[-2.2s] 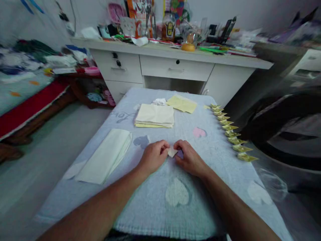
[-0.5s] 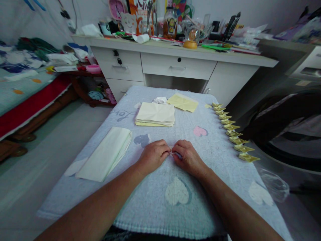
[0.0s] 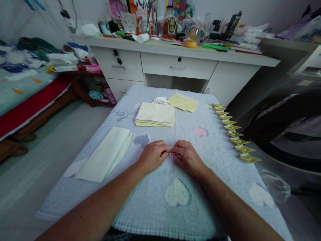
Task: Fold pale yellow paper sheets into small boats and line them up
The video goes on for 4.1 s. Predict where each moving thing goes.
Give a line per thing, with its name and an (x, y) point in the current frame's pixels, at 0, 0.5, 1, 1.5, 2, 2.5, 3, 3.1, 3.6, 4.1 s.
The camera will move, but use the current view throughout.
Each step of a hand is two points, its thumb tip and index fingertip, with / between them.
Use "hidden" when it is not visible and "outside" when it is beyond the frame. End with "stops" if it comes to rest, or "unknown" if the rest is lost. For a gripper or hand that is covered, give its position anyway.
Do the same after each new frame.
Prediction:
right hand: (172, 154)/(170, 154) (173, 154)/(172, 152) (172, 151)/(170, 153) (177, 152)/(175, 154) (178, 151)/(175, 152) (177, 150)/(176, 152) (172, 150)/(171, 151) stops

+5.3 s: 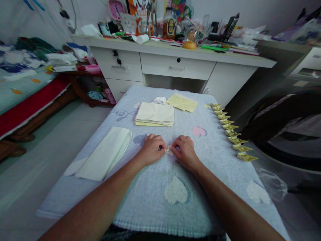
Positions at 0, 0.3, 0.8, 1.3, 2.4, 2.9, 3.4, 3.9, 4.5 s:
left hand: (166, 149)/(166, 151) (167, 148)/(166, 148) (168, 147)/(167, 147) (167, 148)/(171, 146) (168, 148)/(169, 144) (169, 148)/(170, 145) (170, 150)/(171, 149) stops

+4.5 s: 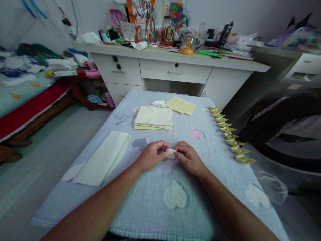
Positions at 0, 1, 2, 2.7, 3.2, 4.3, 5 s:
small folded pale yellow paper: (171, 153) (172, 152) (173, 147) (171, 149) (171, 148) (170, 156) (169, 157)
left hand: (169, 153)/(170, 151) (170, 151)/(169, 153) (170, 149)/(167, 150) (170, 150)/(169, 150) (168, 149)/(170, 149) (169, 158)/(167, 161) (168, 158)/(168, 158)

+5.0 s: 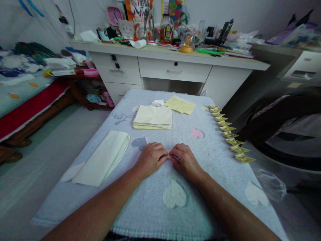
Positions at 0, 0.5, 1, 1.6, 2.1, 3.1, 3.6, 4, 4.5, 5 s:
small folded pale yellow paper: (169, 156) (168, 157) (170, 155) (169, 153) (170, 153) (169, 152) (169, 151) (169, 153) (171, 149) (171, 149)
left hand: (167, 158)/(167, 158) (166, 157)/(167, 159) (166, 155)/(166, 157) (167, 154)/(167, 156) (169, 153)/(166, 156) (168, 152)/(165, 154) (169, 152)/(166, 149) (169, 154)/(168, 152) (169, 151)/(171, 146) (169, 151)/(171, 149)
right hand: (172, 158)/(170, 158) (169, 158)/(168, 159) (173, 156)/(171, 155) (171, 153)/(171, 156) (172, 152)/(173, 154) (172, 151)/(173, 153) (172, 152)/(173, 154) (172, 153)/(171, 152) (173, 156)/(171, 149) (171, 152)/(171, 155)

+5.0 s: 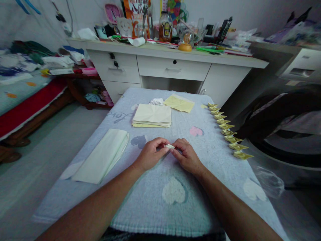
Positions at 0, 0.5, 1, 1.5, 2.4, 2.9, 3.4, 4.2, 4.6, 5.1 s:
right hand: (170, 149)/(170, 153) (170, 149)/(170, 153) (170, 149)/(170, 153) (171, 149)/(168, 152) (171, 149)/(171, 153) (169, 152)/(171, 154) (167, 151)/(169, 155) (169, 150)/(171, 157) (169, 150)/(172, 157) (174, 145)/(175, 146)

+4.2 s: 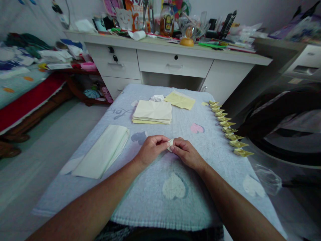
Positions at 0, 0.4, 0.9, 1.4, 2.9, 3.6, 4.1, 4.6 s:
left hand: (171, 144)/(172, 145) (171, 144)/(171, 144) (174, 145)/(171, 143) (170, 146)/(169, 145) (166, 145)/(168, 146) (165, 146)/(166, 148) (167, 145)/(165, 139) (169, 147)/(169, 141)
right hand: (170, 146)/(172, 154) (170, 147)/(172, 154) (174, 142)/(175, 143) (175, 142)/(175, 143) (172, 147)/(170, 142) (170, 149)/(169, 145) (171, 147)/(170, 146) (170, 147)/(173, 149)

